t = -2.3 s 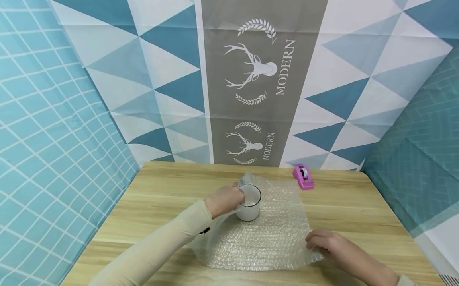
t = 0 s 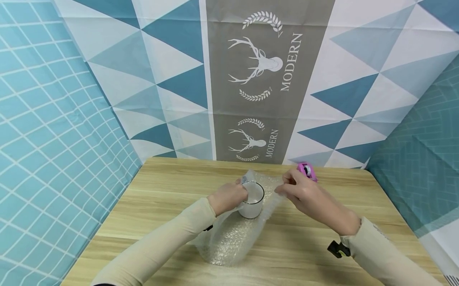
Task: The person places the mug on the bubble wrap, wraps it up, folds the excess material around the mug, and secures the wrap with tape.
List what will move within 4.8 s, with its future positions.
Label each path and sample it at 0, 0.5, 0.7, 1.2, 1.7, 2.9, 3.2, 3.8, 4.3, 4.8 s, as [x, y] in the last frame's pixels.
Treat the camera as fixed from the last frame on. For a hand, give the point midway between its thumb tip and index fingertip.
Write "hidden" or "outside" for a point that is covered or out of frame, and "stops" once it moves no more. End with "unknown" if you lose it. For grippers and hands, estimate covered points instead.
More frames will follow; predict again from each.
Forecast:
clear bubble wrap sheet: [245, 226] [242, 224] [241, 225] [242, 221] [241, 220] stops
left hand: [237, 201] [238, 201] [238, 201] [240, 197] [241, 194] [240, 192] [243, 189] [243, 195] [241, 196] [247, 192]
right hand: [275, 193] [267, 188] [265, 187] [259, 192] [256, 196] [250, 201] stops

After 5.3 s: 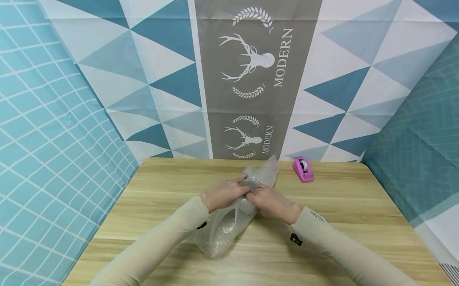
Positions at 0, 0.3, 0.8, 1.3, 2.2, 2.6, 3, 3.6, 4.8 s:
left hand: [240, 194] [240, 194] [241, 194] [238, 192] [203, 221] [205, 237] stops

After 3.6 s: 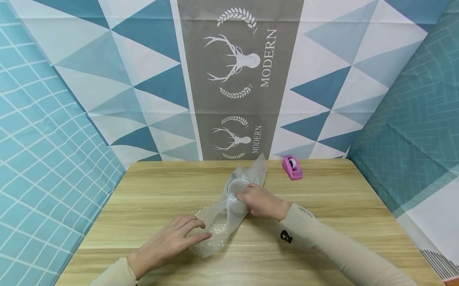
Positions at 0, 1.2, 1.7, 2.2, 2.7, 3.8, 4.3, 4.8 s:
clear bubble wrap sheet: [229, 212] [230, 213] [230, 211] [230, 211] [234, 209] [238, 206] [240, 205] [239, 200]
left hand: [198, 239] [199, 240] [201, 235] [205, 228] [216, 217] [225, 207] [231, 202] [233, 190]

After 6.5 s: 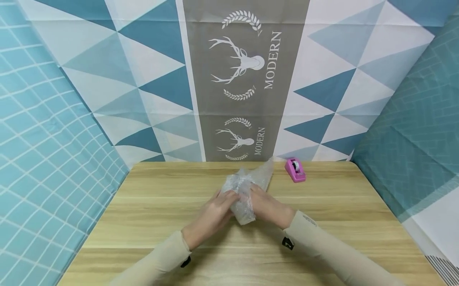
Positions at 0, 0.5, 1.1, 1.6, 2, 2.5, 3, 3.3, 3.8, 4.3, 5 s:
right hand: [238, 201] [249, 195] [245, 197] [239, 207] [240, 210] [239, 214] [239, 214] [240, 215] [240, 216] [240, 206] [273, 166]

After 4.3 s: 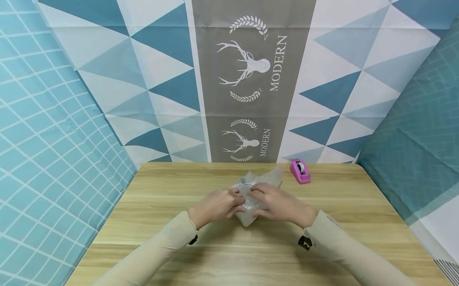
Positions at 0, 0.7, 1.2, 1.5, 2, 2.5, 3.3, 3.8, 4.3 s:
right hand: [246, 205] [278, 166] [278, 158] [278, 158] [274, 163] [272, 164] [281, 172] [280, 173] [267, 162]

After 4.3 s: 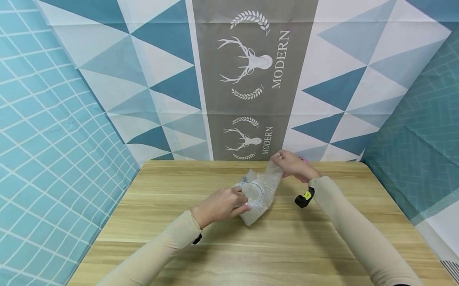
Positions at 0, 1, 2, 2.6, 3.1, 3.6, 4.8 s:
right hand: [269, 161] [260, 170] [257, 170] [251, 175] [249, 185] [243, 191] [248, 189]

